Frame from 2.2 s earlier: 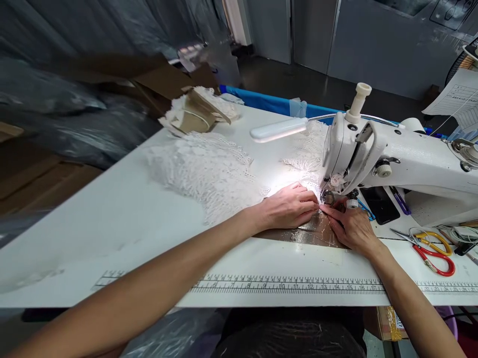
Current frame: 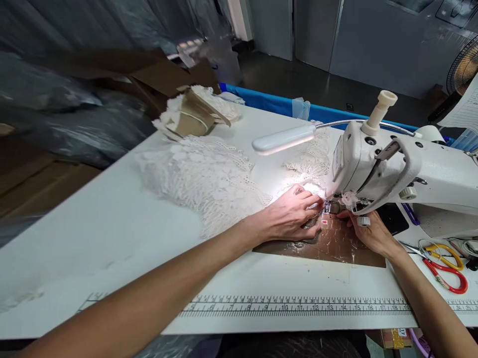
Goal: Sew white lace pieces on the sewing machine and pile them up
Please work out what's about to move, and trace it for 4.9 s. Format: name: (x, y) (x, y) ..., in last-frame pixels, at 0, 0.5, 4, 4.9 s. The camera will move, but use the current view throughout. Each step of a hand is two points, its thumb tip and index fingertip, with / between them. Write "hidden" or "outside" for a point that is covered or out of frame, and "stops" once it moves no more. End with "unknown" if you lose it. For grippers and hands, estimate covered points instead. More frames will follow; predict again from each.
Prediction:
white lace piece: (308, 186) (306, 186) (314, 196) (314, 196)
white lace piece: hidden hidden (264, 237) (292, 275)
left hand: (320, 221)/(315, 215) (319, 221)/(315, 216) (264, 238)/(258, 247) (306, 252)/(300, 254)
right hand: (350, 210)/(339, 219) (344, 220)/(344, 224) unknown

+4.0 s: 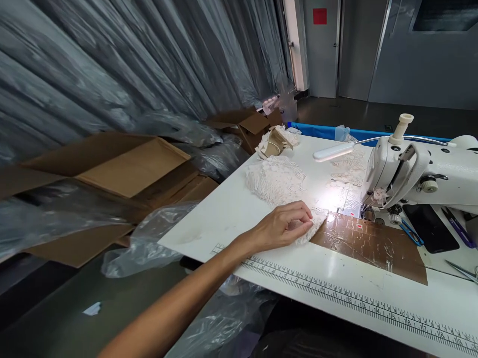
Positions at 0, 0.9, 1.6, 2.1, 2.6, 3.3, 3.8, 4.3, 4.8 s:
white lace piece: (311, 225) (330, 258) (332, 238) (335, 237) (337, 240) (337, 236) (335, 241) (335, 230) (336, 220)
left hand: (311, 225)/(306, 232) (342, 241)/(337, 244) (321, 213)/(323, 209) (353, 227)/(355, 226) (349, 229)/(354, 230) (352, 225)/(351, 227) (348, 221)/(347, 222) unknown

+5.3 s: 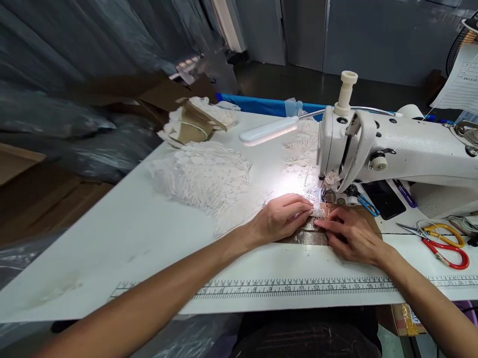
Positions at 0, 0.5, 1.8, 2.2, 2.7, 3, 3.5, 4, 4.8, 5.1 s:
left hand: (310, 212)/(312, 215) (314, 224)/(314, 228) (311, 226)/(313, 229) (312, 222)/(314, 224) (314, 227)/(316, 215) (312, 221)/(315, 208) (313, 223)/(316, 211) (315, 224)/(316, 210) (316, 213)/(318, 206) (314, 213)/(319, 205)
right hand: (331, 232)/(316, 229) (334, 226)/(318, 221) (330, 220)/(320, 208) (340, 218)/(325, 212) (332, 229)/(315, 223) (332, 229)/(315, 224) (332, 229)/(315, 224) (331, 229)/(315, 223) (332, 227)/(317, 217) (330, 227)/(316, 218)

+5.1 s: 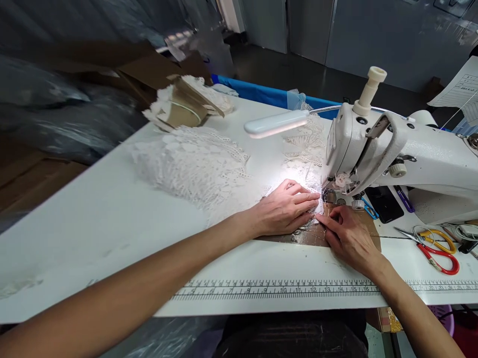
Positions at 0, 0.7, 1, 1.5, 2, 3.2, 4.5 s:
white lace piece: (302, 201) (303, 194) (302, 192) (303, 190) (302, 187) (301, 181) (304, 188)
left hand: (314, 213)/(320, 205) (314, 214)/(319, 207) (316, 214)/(316, 208) (316, 213)/(316, 211) (316, 206)/(317, 201) (314, 193)/(312, 199) (317, 212)/(319, 212)
right hand: (329, 228)/(315, 217) (330, 227)/(316, 217) (329, 226)/(316, 215) (329, 225)/(316, 216) (328, 222)/(317, 210) (328, 217)/(320, 206) (348, 204)/(338, 205)

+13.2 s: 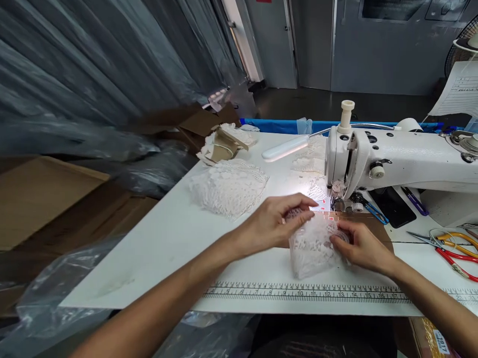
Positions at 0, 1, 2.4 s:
white lace piece: (314, 244) (310, 224) (307, 225)
left hand: (311, 212)/(315, 210) (326, 240)/(330, 222) (325, 227)/(328, 231)
right hand: (329, 236)/(327, 241) (335, 230)/(332, 226) (344, 228)/(330, 220)

